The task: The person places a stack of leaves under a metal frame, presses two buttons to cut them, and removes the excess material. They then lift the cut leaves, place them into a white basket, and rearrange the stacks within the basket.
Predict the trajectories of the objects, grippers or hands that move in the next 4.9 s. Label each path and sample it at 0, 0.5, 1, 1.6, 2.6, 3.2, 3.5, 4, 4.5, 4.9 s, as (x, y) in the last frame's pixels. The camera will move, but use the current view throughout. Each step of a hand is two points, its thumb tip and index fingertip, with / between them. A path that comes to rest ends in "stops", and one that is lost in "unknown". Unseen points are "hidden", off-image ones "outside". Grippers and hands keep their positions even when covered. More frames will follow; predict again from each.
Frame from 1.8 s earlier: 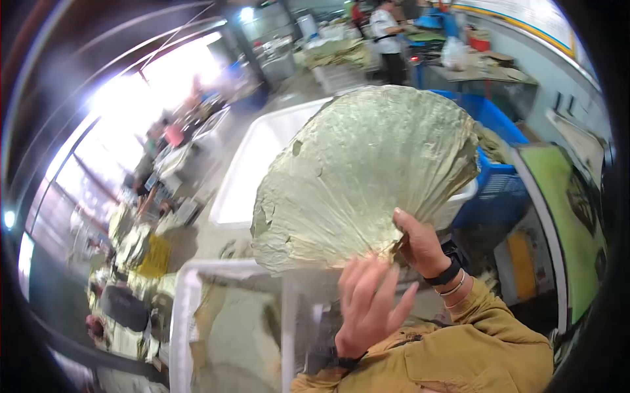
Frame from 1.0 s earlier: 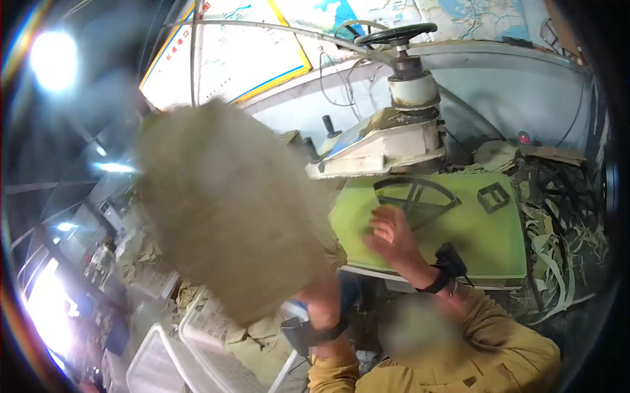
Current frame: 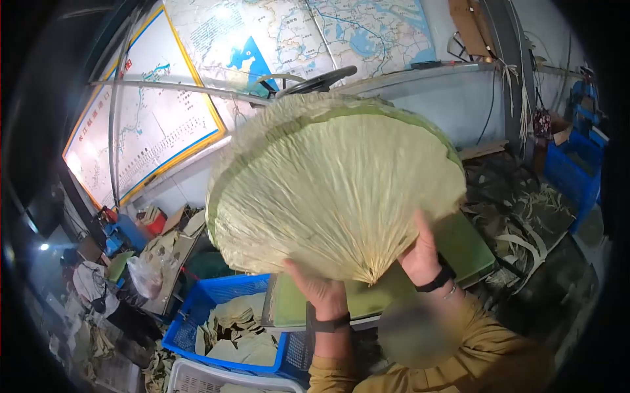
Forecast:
fan-shaped stack of dried leaves: (337, 192) (303, 209) (330, 233) (368, 261) (349, 258) (362, 260) (362, 262) (357, 267) (362, 274) (362, 274)
fan-shaped metal cutting frame: hidden hidden (396, 266) (447, 242) (353, 251) (361, 249) stops
small rectangular metal cutting frame: (435, 211) (435, 211) (435, 211) (435, 211) (435, 211) (434, 210) (436, 212) (407, 246) stops
left hand: (284, 257)/(293, 235) (279, 260)/(281, 246) (298, 287)/(309, 276) (357, 282)/(360, 282) (353, 291)/(354, 290) (370, 301)/(373, 280) (368, 305)/(371, 283) (368, 303)/(372, 282) (237, 217)/(229, 213) (233, 207)/(232, 209)
right hand: (420, 208)/(401, 197) (362, 229)/(352, 219) (381, 258)/(378, 251) (475, 234)/(468, 225) (365, 253)/(353, 244) (429, 222)/(429, 214) (436, 221)/(442, 219) (412, 260)/(417, 257) (412, 263)/(414, 249) (411, 265)/(413, 253)

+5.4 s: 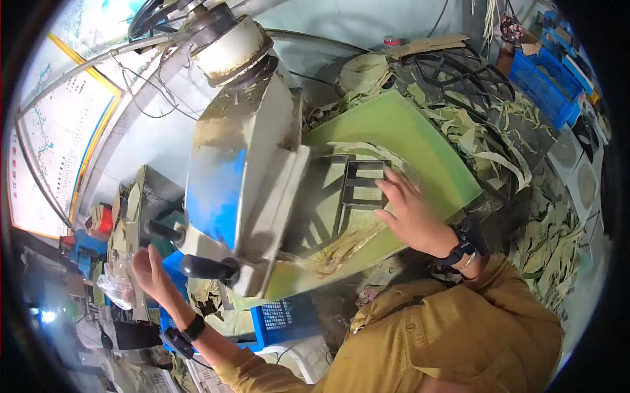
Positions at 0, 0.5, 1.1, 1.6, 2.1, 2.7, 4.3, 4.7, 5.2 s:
small rectangular metal cutting frame: (364, 184) hidden hidden hidden (359, 188) (359, 188) (370, 181) (362, 179) (367, 132)
blue and white press swing arm: (241, 182) (289, 179) (300, 188) (288, 190) (238, 182) (232, 139) stops
left hand: (149, 245)/(150, 248) (200, 260)/(218, 257) (226, 268)/(234, 257) (196, 261)/(210, 254) (232, 281)/(238, 272) (237, 238)/(234, 233) (383, 211)/(379, 198) (379, 210)/(374, 203) (330, 249)/(311, 236)
right hand: (378, 216)/(380, 183) (361, 208)/(349, 215) (366, 214)/(354, 222) (329, 251)/(313, 241) (284, 268)/(271, 241) (319, 281)/(310, 245) (523, 161)/(525, 159) (371, 187)/(370, 183) (374, 133)/(376, 123)

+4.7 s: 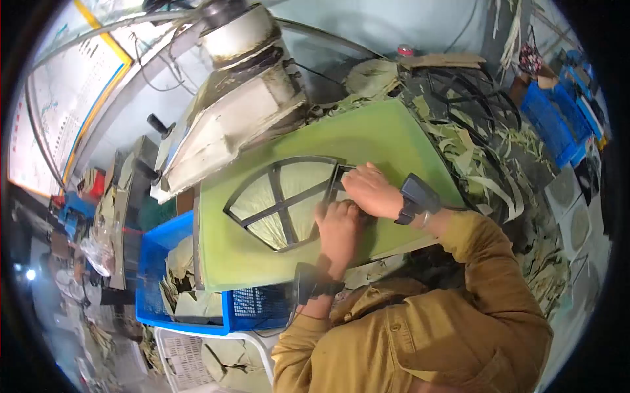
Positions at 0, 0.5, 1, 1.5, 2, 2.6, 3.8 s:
fan-shaped stack of dried leaves: (282, 202) (282, 202) (243, 236) (239, 243) (257, 277) (237, 309) outside
fan-shaped metal cutting frame: (282, 204) (282, 204) (250, 239) (254, 235) (268, 196) (281, 177) (281, 177)
small rectangular metal cutting frame: (346, 183) (360, 136) (371, 133) (371, 133) (371, 133) (371, 133) hidden
small rectangular stack of leaf pieces: (351, 191) (351, 191) (351, 191) (351, 191) (351, 191) (351, 195) (147, 249)
left hand: (359, 217)/(355, 209) (302, 247)/(285, 232) (262, 283)/(252, 276) (241, 280)/(209, 263) (251, 311)/(246, 302) (232, 346)/(232, 338) outside
right hand: (355, 192)/(354, 188) (368, 139)/(370, 130) (280, 235)/(279, 219) (263, 232)/(257, 226) (275, 199)/(273, 191) (356, 194)/(356, 171) (149, 248)/(148, 246)

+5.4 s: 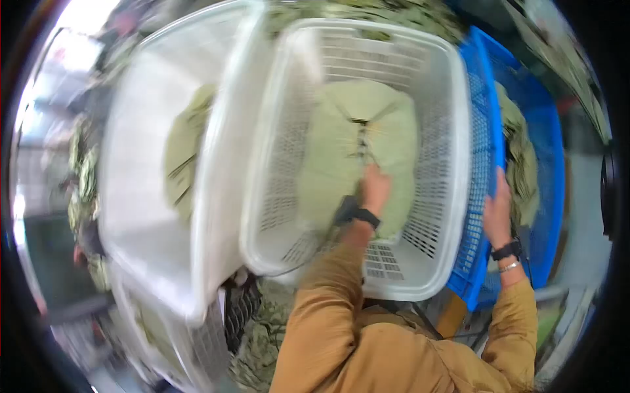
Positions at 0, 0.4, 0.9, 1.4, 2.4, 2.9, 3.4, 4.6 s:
fan-shaped stack of dried leaves: (356, 192) (324, 338) hidden hidden hidden hidden hidden hidden
fan-shaped stack of dried leaves: hidden hidden outside (175, 356) (135, 385) (136, 391) hidden hidden
left hand: (382, 175)/(379, 171) (298, 345)/(299, 337) outside (181, 369)/(186, 368) (154, 388)/(151, 389) outside outside unknown
right hand: (492, 198)/(501, 169) (493, 180)/(500, 158) (219, 330)/(205, 328) (187, 373)/(175, 365) (173, 384)/(165, 368) (153, 392)/(150, 382) outside unknown

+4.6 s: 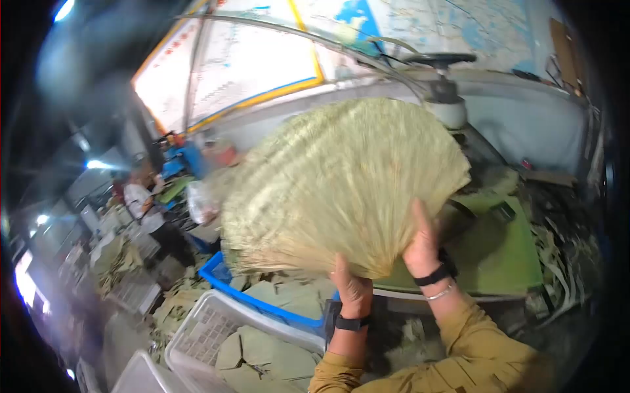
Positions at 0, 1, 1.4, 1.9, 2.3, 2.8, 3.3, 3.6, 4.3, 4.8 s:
fan-shaped stack of dried leaves: (345, 187) (422, 232) (419, 236) (418, 237) (417, 232) (434, 231) (440, 232) (437, 234) (428, 254) (428, 254)
fan-shaped metal cutting frame: (455, 224) (483, 256) (523, 269) (431, 235) (427, 240) (424, 243) stops
small rectangular metal cutting frame: (502, 213) (502, 213) (502, 213) (502, 213) (502, 213) (502, 213) (500, 214) (477, 230) hidden hidden
blue and white press swing arm: (448, 113) (448, 113) (448, 113) (448, 113) (448, 113) (448, 113) (448, 113) (448, 113) (366, 170) (382, 168)
left hand: (335, 254)/(331, 236) (384, 261)/(390, 261) (411, 259)/(408, 261) (418, 260)/(418, 262) (419, 258)/(420, 260) (432, 287)/(433, 264) (434, 289)/(436, 268) (432, 290)/(436, 268) (372, 254)/(378, 252) (339, 280)/(346, 281)
right hand: (421, 202)/(417, 191) (493, 258)/(490, 249) (543, 256)/(541, 243) (442, 229)/(430, 213) (437, 232)/(426, 219) (445, 229)/(442, 211) (500, 219)/(505, 220) (480, 241)/(486, 242) (363, 166)/(363, 157) (325, 160)/(330, 155)

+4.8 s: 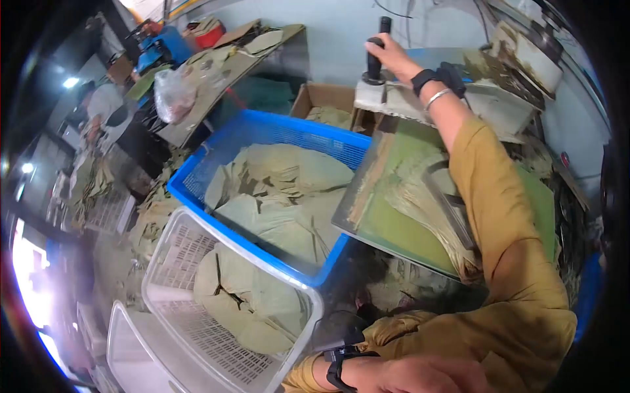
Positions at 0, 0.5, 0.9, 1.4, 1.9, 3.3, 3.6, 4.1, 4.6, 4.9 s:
blue and white press swing arm: (453, 88) (450, 145) (478, 170) (476, 185) (476, 188) (458, 93) stops
ring of leaf offcuts: hidden hidden hidden hidden hidden (478, 167) (512, 214) hidden hidden hidden
left hand: outside (379, 185)/(367, 161) (480, 156)/(475, 169) (487, 183)/(483, 189) (481, 179)/(476, 187) (485, 183)/(484, 167) (514, 202)/(514, 188) (528, 261)/(527, 245) (524, 262)/(531, 250) (519, 259)/(523, 247)
right hand: (363, 45)/(369, 40) (485, 203)/(485, 179) (557, 254)/(550, 247) (550, 260)/(547, 254) (545, 259)/(542, 251) (461, 263)/(473, 242) (486, 269)/(495, 255) unknown

